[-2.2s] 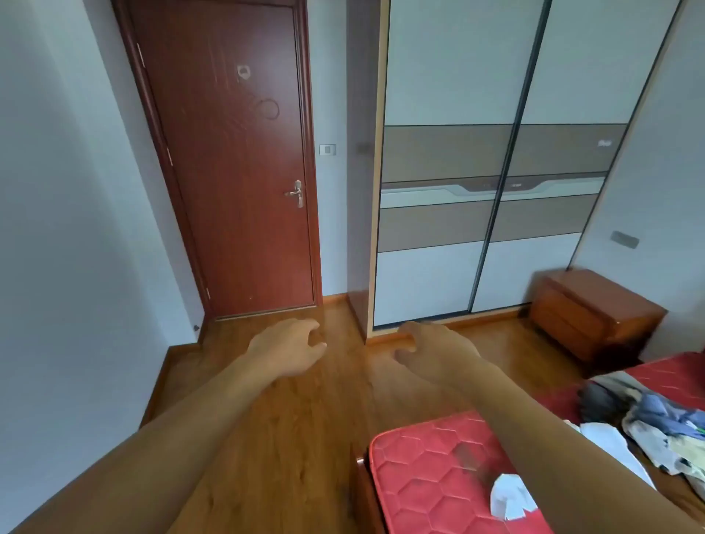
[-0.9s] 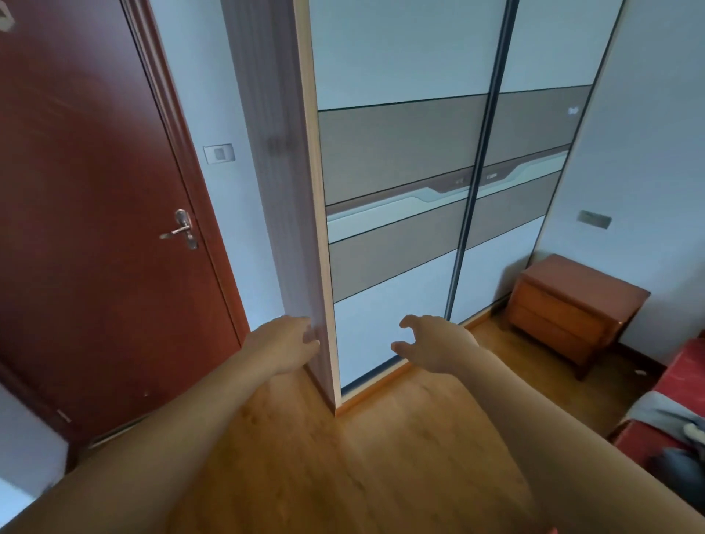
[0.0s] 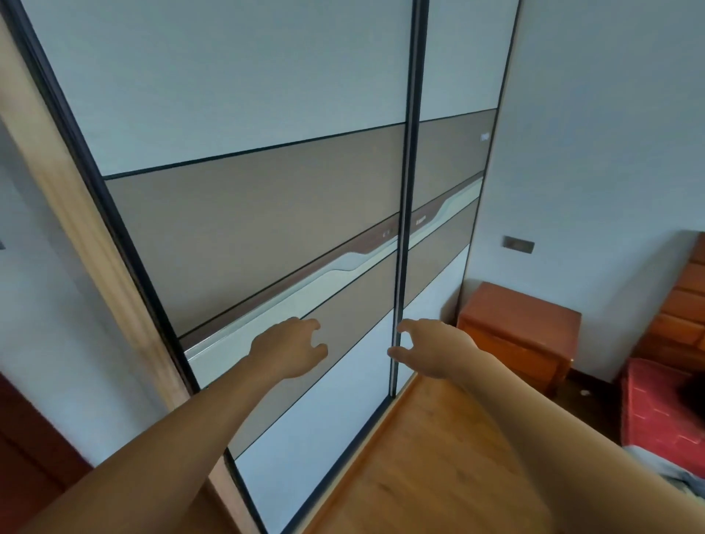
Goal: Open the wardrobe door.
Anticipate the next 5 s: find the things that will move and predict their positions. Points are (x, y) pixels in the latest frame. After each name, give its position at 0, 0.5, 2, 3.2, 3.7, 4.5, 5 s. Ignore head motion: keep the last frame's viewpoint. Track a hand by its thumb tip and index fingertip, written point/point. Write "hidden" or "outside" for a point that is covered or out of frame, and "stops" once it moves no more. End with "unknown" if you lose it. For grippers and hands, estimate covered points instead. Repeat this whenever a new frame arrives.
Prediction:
white and taupe sliding wardrobe door: (292, 215) (292, 215) (296, 189) (350, 183) (376, 169) (387, 163) (387, 160)
left hand: (327, 342)/(318, 319) (328, 284)/(317, 277) (235, 247)/(220, 246) (320, 174)/(294, 176) (363, 163)/(345, 163) (379, 176)/(368, 176) (322, 230)/(298, 233)
right hand: (389, 345)/(397, 325) (374, 274)/(372, 262) (270, 222)/(249, 156) (367, 171)/(365, 140) (403, 171)/(406, 170) (416, 178)/(415, 176) (357, 210)/(348, 203)

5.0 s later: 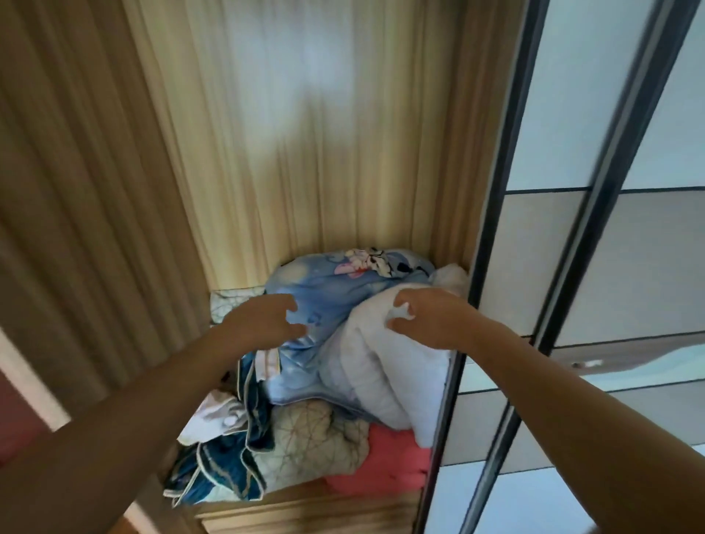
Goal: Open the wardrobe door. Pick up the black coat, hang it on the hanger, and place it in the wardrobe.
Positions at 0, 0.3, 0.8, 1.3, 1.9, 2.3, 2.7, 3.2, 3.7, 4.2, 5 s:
left hand: (314, 330)/(298, 314) (267, 334)/(256, 324) (368, 428)/(372, 395) unknown
right hand: (388, 320)/(395, 298) (347, 322)/(360, 297) (451, 478)/(479, 459) unknown

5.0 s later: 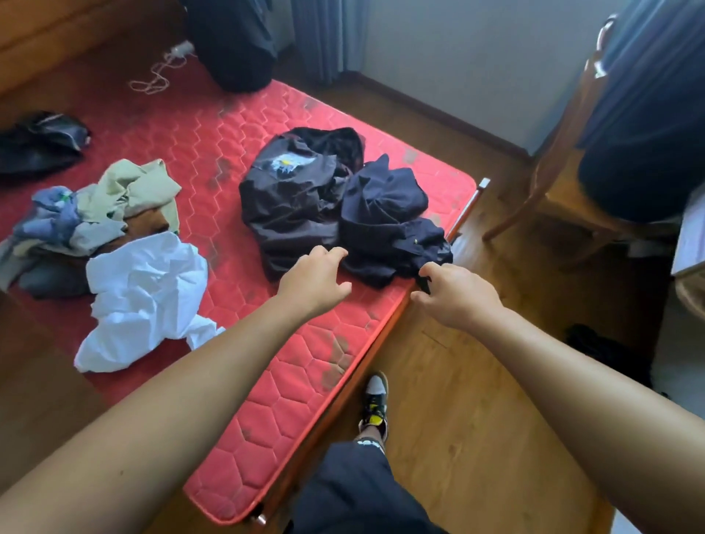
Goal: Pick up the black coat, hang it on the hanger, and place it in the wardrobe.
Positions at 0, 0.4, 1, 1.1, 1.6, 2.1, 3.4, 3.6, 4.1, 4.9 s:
black coat with gold buttons: (388, 220) (388, 220) (388, 220) (389, 212) (390, 211) (373, 171) (197, 221) (173, 238) (182, 255) (165, 274)
left hand: (348, 284)/(344, 253) (385, 231)/(379, 211) (375, 226)/(361, 216) (370, 224)/(348, 224) (368, 204)/(362, 211) (322, 77)/(330, 76) outside outside (78, 274)/(79, 265) outside
right hand: (410, 290)/(423, 277) (434, 227)/(444, 223) (395, 233)/(387, 215) (392, 238)/(387, 225) (391, 207)/(400, 206) (348, 98)/(345, 84) (76, 24)/(28, 4) outside outside (63, 58)/(45, 60)

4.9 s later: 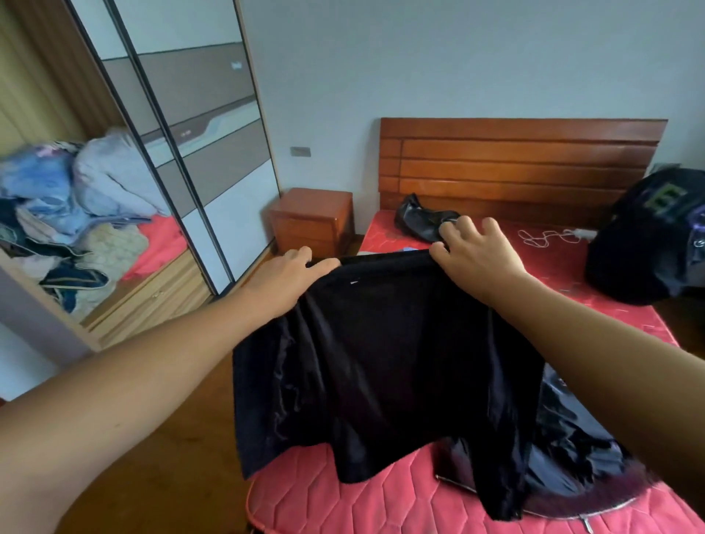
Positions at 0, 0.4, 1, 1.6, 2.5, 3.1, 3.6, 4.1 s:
black coat with gold buttons: (386, 363) (379, 380) (255, 418) outside (16, 204) (8, 116) outside outside
left hand: (288, 283)/(338, 255) (229, 290)/(250, 289) (18, 315)/(45, 297) outside outside outside outside outside
right hand: (460, 254)/(453, 248) (455, 252)/(421, 265) (313, 255)/(297, 246) (95, 251)/(70, 236) (76, 135)/(66, 130) (24, 47)/(17, 47) outside outside

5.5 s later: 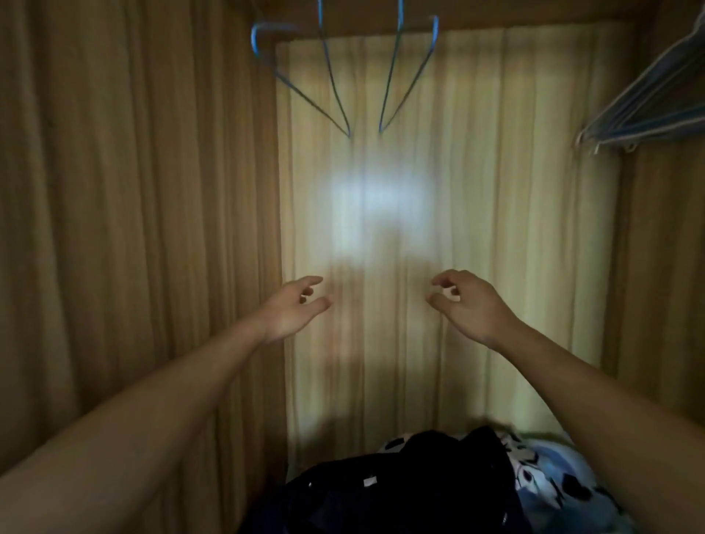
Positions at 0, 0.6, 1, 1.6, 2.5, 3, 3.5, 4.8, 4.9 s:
black coat with gold buttons: (391, 501) hidden hidden hidden outside outside outside (451, 431) (463, 398)
blue wire hanger: (405, 68) (405, 68) (386, 31) (478, 117) (340, 466) (353, 472) (380, 464) (469, 292) (483, 256)
left hand: (331, 300)/(323, 281) (390, 120)/(370, 93) (392, 116)/(375, 86) (406, 137)/(379, 108) (349, 410)/(343, 430) (379, 413)/(381, 432) (357, 476)/(347, 444) (430, 283)/(429, 249) (441, 242)/(439, 211)
right hand: (427, 293)/(431, 285) outside (443, 11)/(430, 16) (628, 128)/(627, 105) (448, 470)/(473, 435) (393, 410)/(391, 398) (395, 441)/(406, 416) (486, 259)/(521, 255) (508, 230)/(545, 213)

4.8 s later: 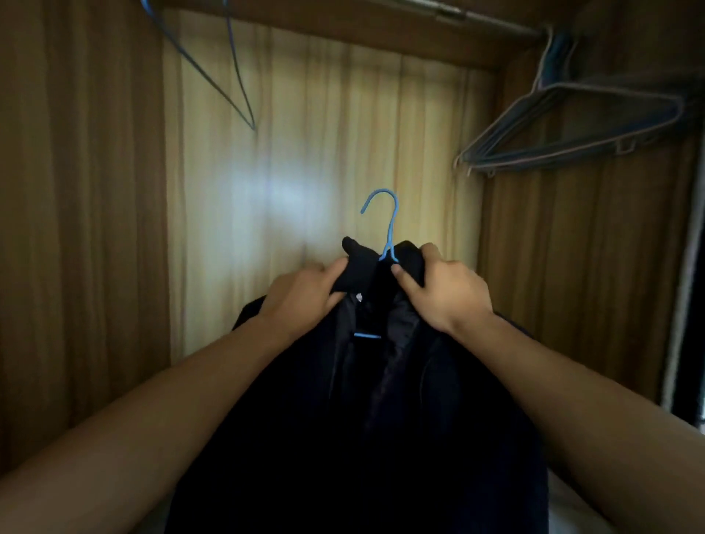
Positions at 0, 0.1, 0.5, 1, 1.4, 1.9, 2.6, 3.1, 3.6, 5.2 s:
black coat with gold buttons: (369, 429) (380, 397) (449, 298) (491, 221) (492, 205) (477, 224) (476, 229) (472, 242) (463, 273) (463, 273)
blue wire hanger: (380, 295) (393, 260) (463, 150) (503, 76) (500, 72) (482, 95) (486, 46) (486, 46) (486, 46) hidden
left hand: (344, 287)/(342, 254) (355, 248)/(352, 217) (419, 150)/(417, 117) (465, 78)/(468, 43) (467, 74)/(468, 46) (442, 115)/(435, 99) (481, 142)/(473, 110) (460, 184)/(450, 144) (403, 247)/(396, 230) outside
right hand: (395, 264)/(422, 260) (413, 238)/(441, 224) (499, 116)/(525, 102) (554, 31)/(558, 21) (546, 30)/(547, 19) (531, 75)/(536, 49) (488, 126)/(485, 99) (464, 180)/(487, 136) (435, 252)/(440, 249) outside

